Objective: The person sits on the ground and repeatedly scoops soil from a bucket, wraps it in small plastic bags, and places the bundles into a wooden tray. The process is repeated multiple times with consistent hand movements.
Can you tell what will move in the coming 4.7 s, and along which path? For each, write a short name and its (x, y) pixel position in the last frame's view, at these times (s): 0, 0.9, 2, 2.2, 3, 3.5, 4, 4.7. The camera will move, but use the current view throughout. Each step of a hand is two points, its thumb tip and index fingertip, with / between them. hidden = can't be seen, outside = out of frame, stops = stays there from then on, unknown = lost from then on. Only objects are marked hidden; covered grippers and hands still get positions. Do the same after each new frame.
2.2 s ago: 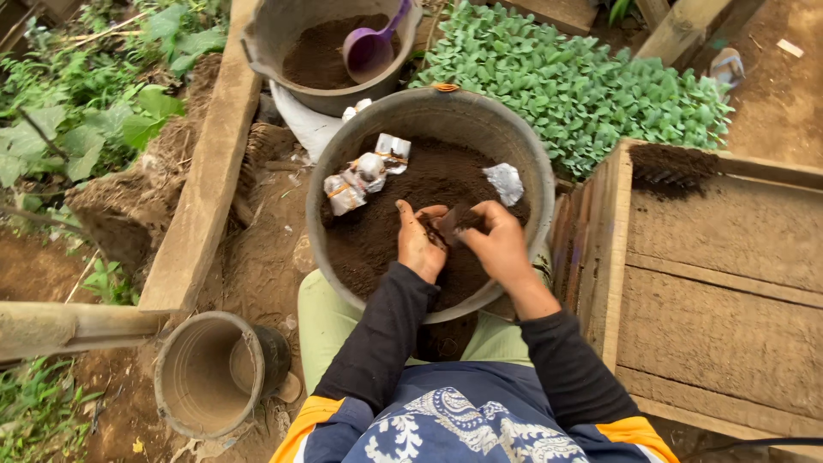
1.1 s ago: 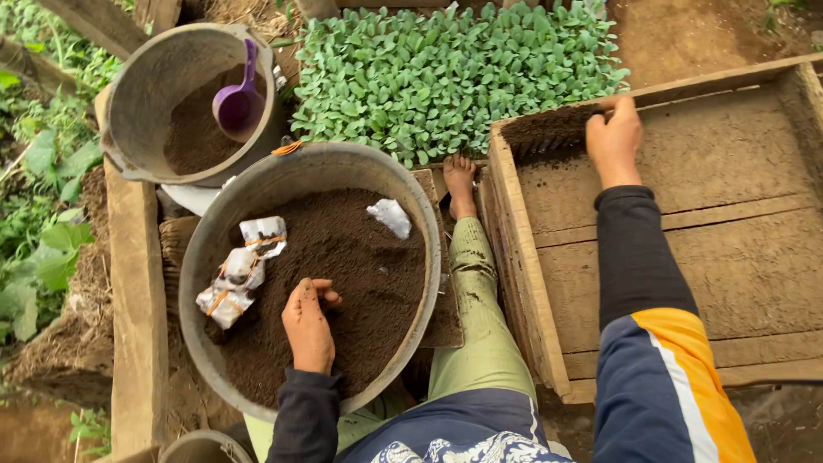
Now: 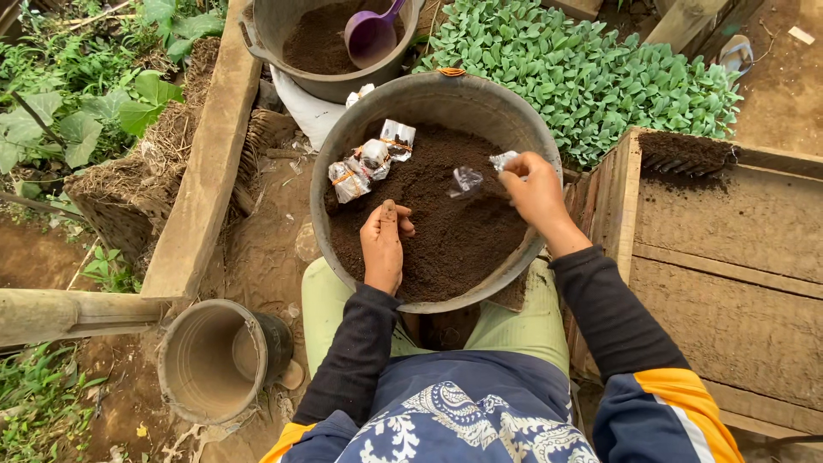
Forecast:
small clear plastic bag: (467, 180) (452, 215) (444, 224) (427, 219) (447, 229) (449, 221) (441, 229) (439, 231)
left hand: (387, 202)/(410, 213) (422, 206)/(422, 205) (432, 221)/(439, 212) (416, 212)/(416, 210) (439, 231)/(453, 224) (459, 230)/(467, 230) (428, 195)/(451, 210) (402, 198)/(437, 211)
right hand: (502, 176)/(505, 169) (457, 206)/(457, 200) (460, 223)/(458, 225) (432, 207)/(444, 196) (468, 165)/(479, 152) (478, 207)/(471, 188) (455, 245)/(452, 223) (465, 182)/(476, 162)

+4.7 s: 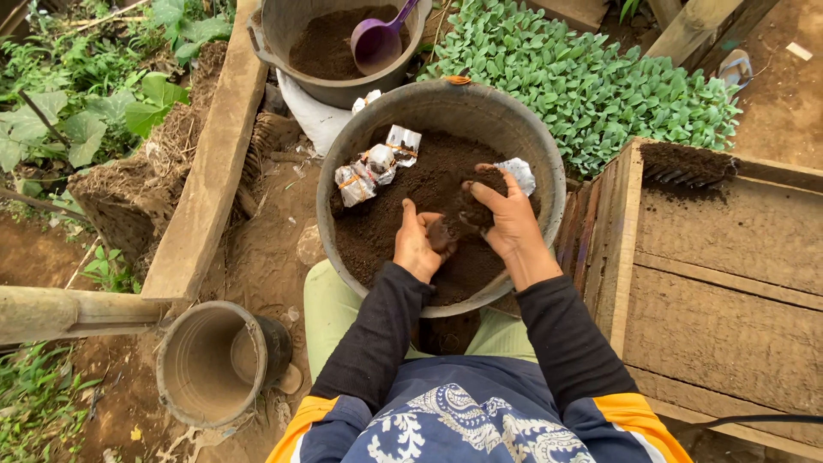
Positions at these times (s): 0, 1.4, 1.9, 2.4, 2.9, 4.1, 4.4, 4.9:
small clear plastic bag: (441, 237) (745, 180) (751, 174) hidden hidden hidden hidden hidden
small clear plastic bag: hidden hidden hidden hidden (513, 174) (472, 236) (469, 230) (426, 218)
left hand: (405, 204)/(440, 217) (441, 185)/(456, 201) (445, 192)/(459, 206) (427, 203)/(444, 216) (424, 207)/(440, 221) (465, 217)/(474, 237) (467, 233)/(461, 217) (401, 205)/(409, 193)
right hand: (469, 189)/(479, 170) (747, 183)/(761, 179) (755, 174)/(753, 163) (521, 156)/(522, 159) (526, 189)/(530, 190) (482, 238)/(481, 237) (483, 228)/(481, 223) (414, 220)/(413, 207)

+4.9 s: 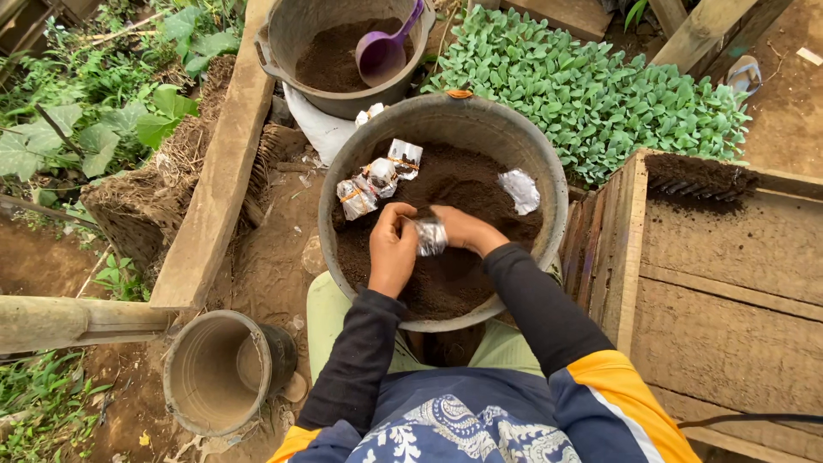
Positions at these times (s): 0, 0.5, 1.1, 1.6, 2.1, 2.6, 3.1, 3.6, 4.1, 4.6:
small clear plastic bag: (430, 235) (450, 230) (451, 241) (454, 237) (434, 243) (447, 242) (452, 231) (695, 188) (757, 199) hidden
left hand: (405, 222)/(412, 210) (447, 240)/(450, 235) (455, 249)/(465, 247) (452, 225)/(453, 213) (424, 202)/(438, 216) (411, 221)/(444, 229) (416, 211)/(442, 218) (434, 203)/(452, 219) (451, 210)/(459, 223) (449, 211)/(461, 221)
right hand: (419, 235)/(418, 222) (469, 186)/(466, 177) (472, 220)/(472, 202) (476, 257)/(469, 251) (431, 286)/(433, 260) (459, 193)/(474, 176) (450, 234)/(470, 216) (707, 196)/(725, 188) (760, 203)/(759, 192) (684, 156)/(683, 152)

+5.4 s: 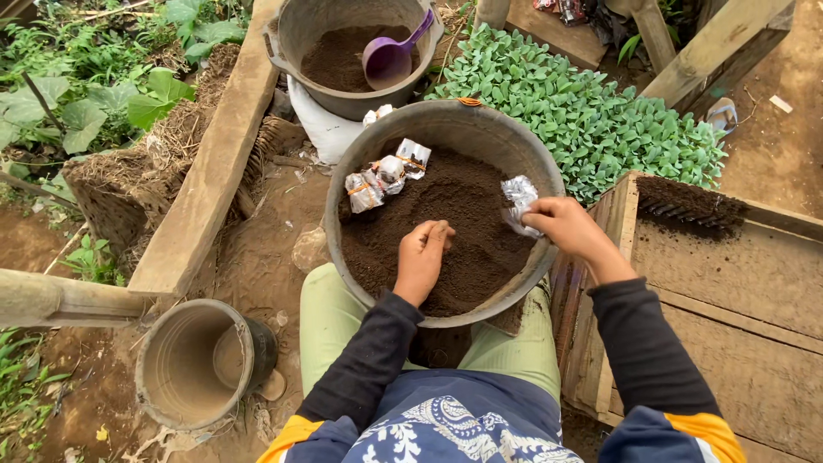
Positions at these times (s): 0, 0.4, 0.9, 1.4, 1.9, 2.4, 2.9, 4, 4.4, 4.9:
small clear plastic bag: (522, 219) (490, 249) (470, 251) (418, 223) (429, 233) (450, 238) (458, 237) (441, 243) (452, 238) (561, 207)
left hand: (441, 223)/(451, 232) (482, 259)/(484, 257) (463, 247)/(469, 244) (410, 213)/(415, 195) (426, 220)/(431, 212) (452, 235)/(461, 240) (464, 230)/(476, 235) (404, 213)/(441, 226) (414, 205)/(449, 218) (450, 196)/(478, 214)
right hand: (524, 225)/(523, 224) (500, 242)/(499, 241) (479, 257)/(476, 242) (443, 214)/(456, 206) (464, 200)/(461, 187) (478, 204)/(483, 183) (480, 266)/(470, 255) (476, 193)/(486, 180) (463, 204)/(477, 189) (569, 213)/(582, 201)

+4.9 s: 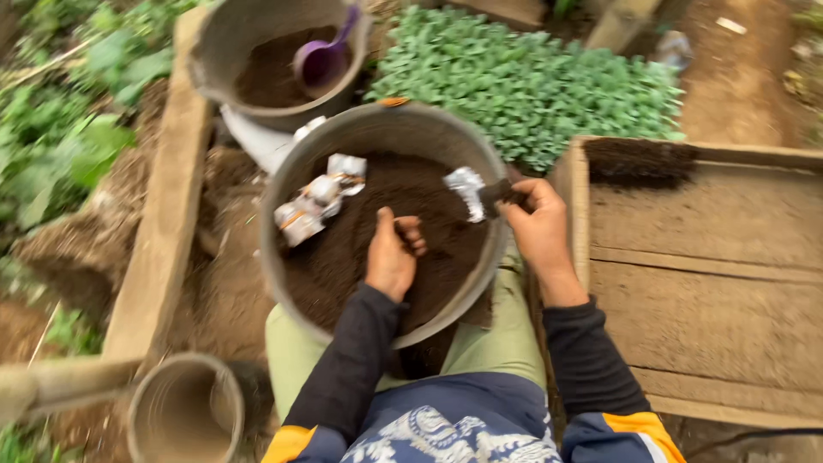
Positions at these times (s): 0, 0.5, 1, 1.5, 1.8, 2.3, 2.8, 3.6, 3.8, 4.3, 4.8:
small clear plastic bag: (496, 195) (711, 155) (684, 155) hidden hidden hidden hidden hidden hidden hidden hidden
small clear plastic bag: hidden hidden hidden hidden hidden (445, 223) (415, 254) (357, 248) (349, 252) (393, 251) (394, 255)
left hand: (384, 211)/(416, 222) (397, 221)/(409, 231) (398, 226)/(410, 235) (385, 237)/(398, 248) (376, 247)/(393, 257) (411, 241)/(417, 231) (423, 254)/(424, 263) (344, 243)/(342, 229) (327, 239)/(338, 231) (394, 259)/(399, 256) (395, 257)/(410, 248)
right hand: (506, 200)/(516, 185) (714, 160)/(726, 156) (685, 146)/(691, 145) (472, 177)/(470, 178) (462, 170)/(465, 173) (463, 220)/(461, 217) (425, 265)/(424, 255) (375, 214)/(388, 200) (358, 261)/(364, 250) (395, 196)/(400, 186) (411, 234)/(412, 208)

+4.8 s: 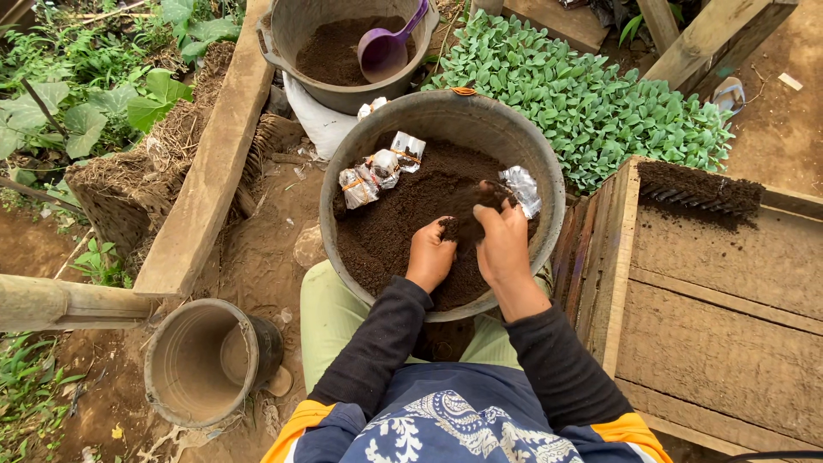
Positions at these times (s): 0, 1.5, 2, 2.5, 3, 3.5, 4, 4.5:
small clear plastic bag: (449, 231) (440, 237) (447, 228) (691, 193) (766, 209) hidden hidden hidden
left hand: (450, 233)/(466, 227) (406, 209)/(442, 214) (406, 198)/(434, 205) (435, 194)/(456, 209) (445, 194)/(459, 207) (450, 202)/(464, 213) (437, 219)/(452, 228) (475, 228)/(470, 221)
right hand: (476, 212)/(479, 188) (462, 182)/(478, 170) (447, 219)/(472, 200) (701, 196)/(714, 191) (767, 207)/(776, 206) (735, 168)/(739, 152) (508, 173)/(512, 179) (528, 203)/(526, 206)

